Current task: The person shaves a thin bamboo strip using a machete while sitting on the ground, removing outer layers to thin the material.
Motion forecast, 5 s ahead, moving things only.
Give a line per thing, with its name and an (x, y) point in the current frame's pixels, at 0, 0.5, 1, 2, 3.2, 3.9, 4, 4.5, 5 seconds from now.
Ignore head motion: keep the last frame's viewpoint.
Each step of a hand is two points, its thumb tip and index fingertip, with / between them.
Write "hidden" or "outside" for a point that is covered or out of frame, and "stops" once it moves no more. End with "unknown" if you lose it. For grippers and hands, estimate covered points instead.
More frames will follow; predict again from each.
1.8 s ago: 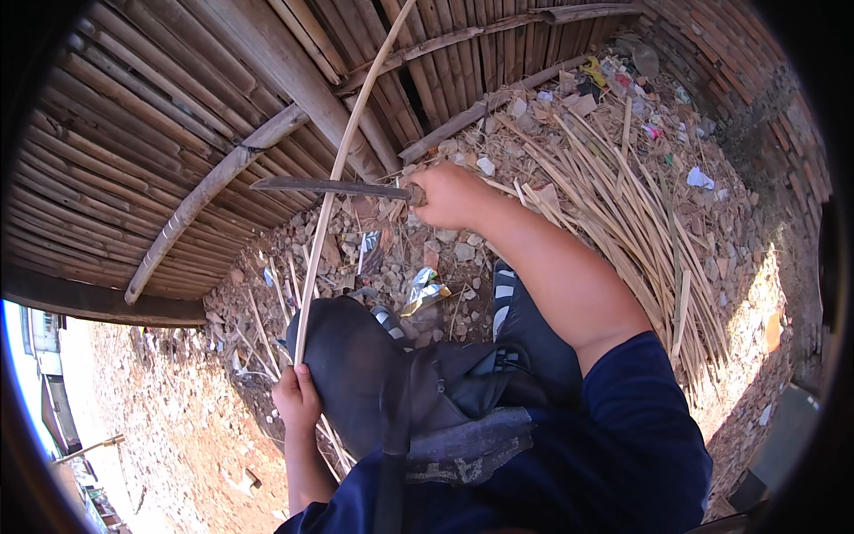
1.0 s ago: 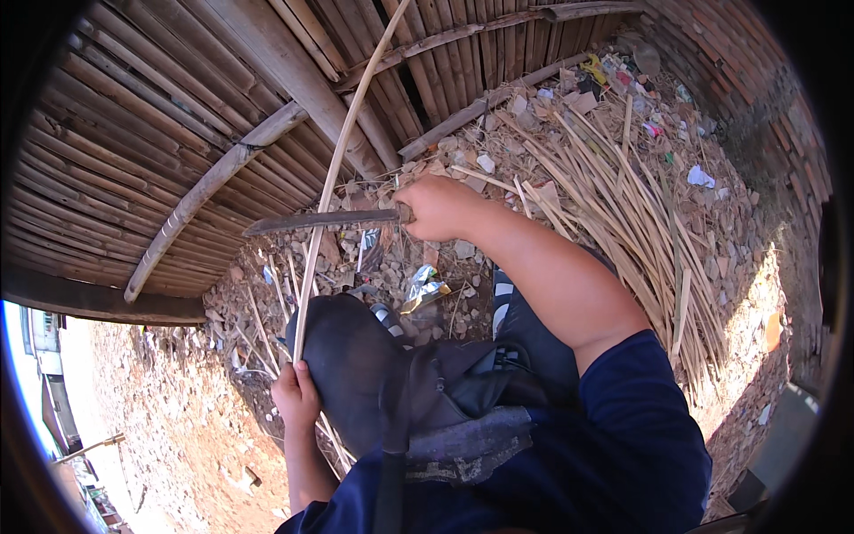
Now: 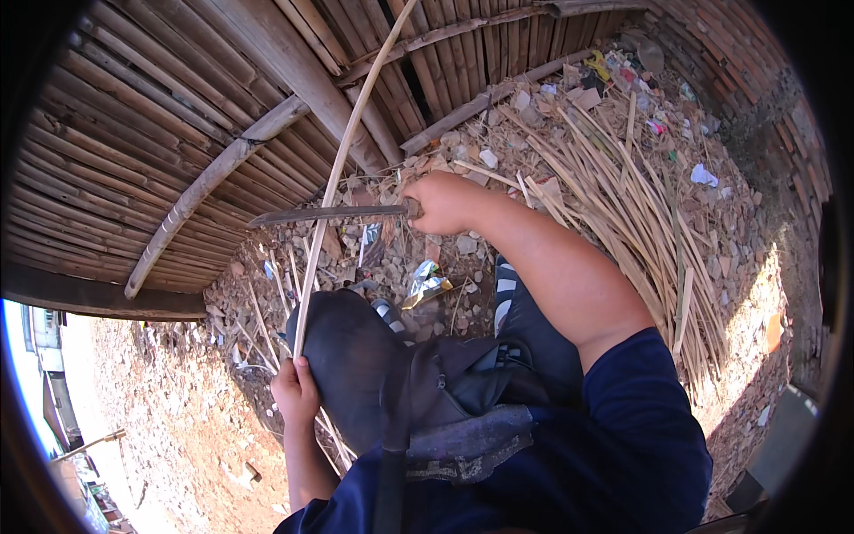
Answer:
dark steel machete: (344, 211) (346, 212) (359, 188) (367, 172) (336, 255) (347, 250) (354, 239) (351, 219) (348, 224)
long thin bamboo strip: (332, 187) (330, 192) (338, 184) (357, 180) (352, 182) (367, 182) (366, 184) (362, 188) (376, 191)
right hand: (413, 224)/(410, 204) (421, 218)/(413, 202) (433, 208)/(426, 190) (438, 197)/(430, 185) (412, 245)/(400, 231) (427, 236)/(413, 225) (434, 224)/(420, 211) (432, 213)/(423, 198) (431, 218)/(418, 203)

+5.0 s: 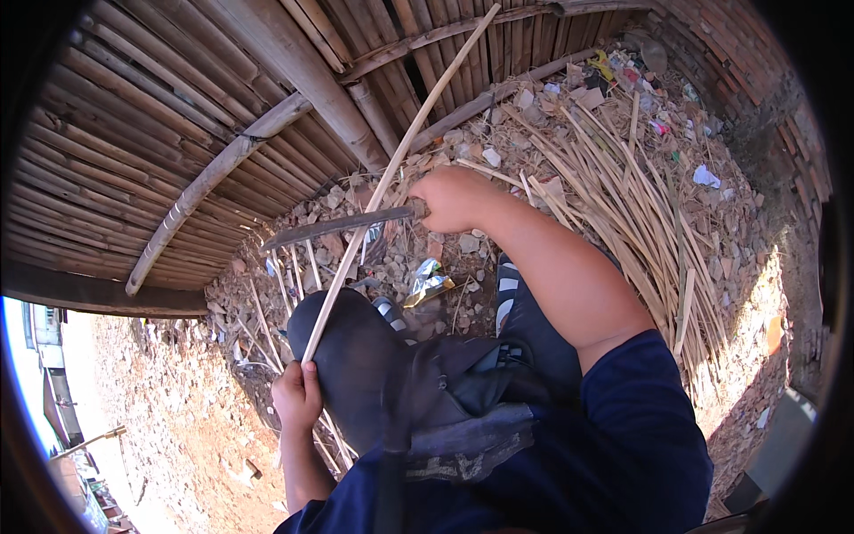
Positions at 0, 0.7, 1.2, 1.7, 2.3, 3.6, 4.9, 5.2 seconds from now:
dark steel machete: (352, 222) (369, 168) (349, 229) (352, 184) (368, 180) (359, 181) (365, 191) (384, 172)
long thin bamboo strip: (380, 188) (368, 181) (369, 185) (355, 180) (366, 184) hidden (358, 196) (374, 186)
right hand: (435, 216)/(423, 201) (436, 195)/(433, 176) (429, 226)/(421, 209) (431, 204)/(422, 191) (438, 201)/(429, 179) (427, 206)/(422, 181) (444, 200)/(436, 179) (456, 186)/(449, 170)

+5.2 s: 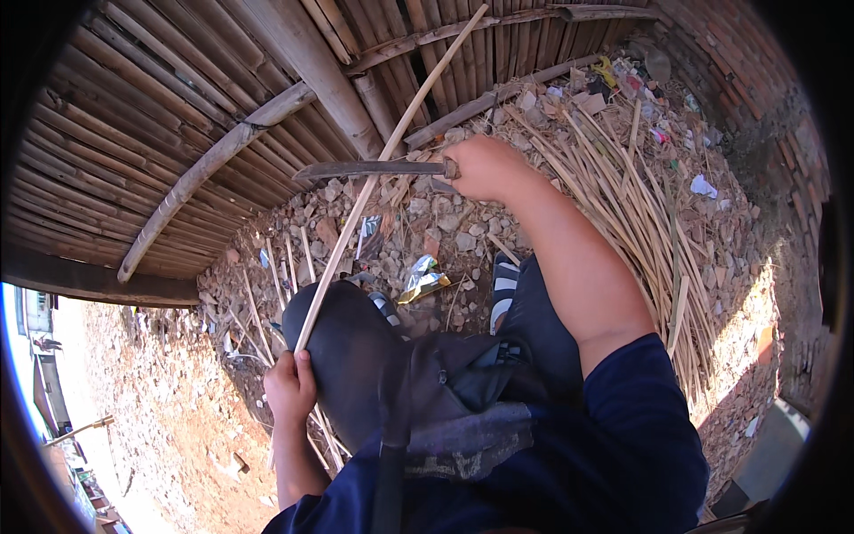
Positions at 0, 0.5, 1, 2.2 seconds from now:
dark steel machete: (383, 167) (359, 189) (378, 154) (359, 191)

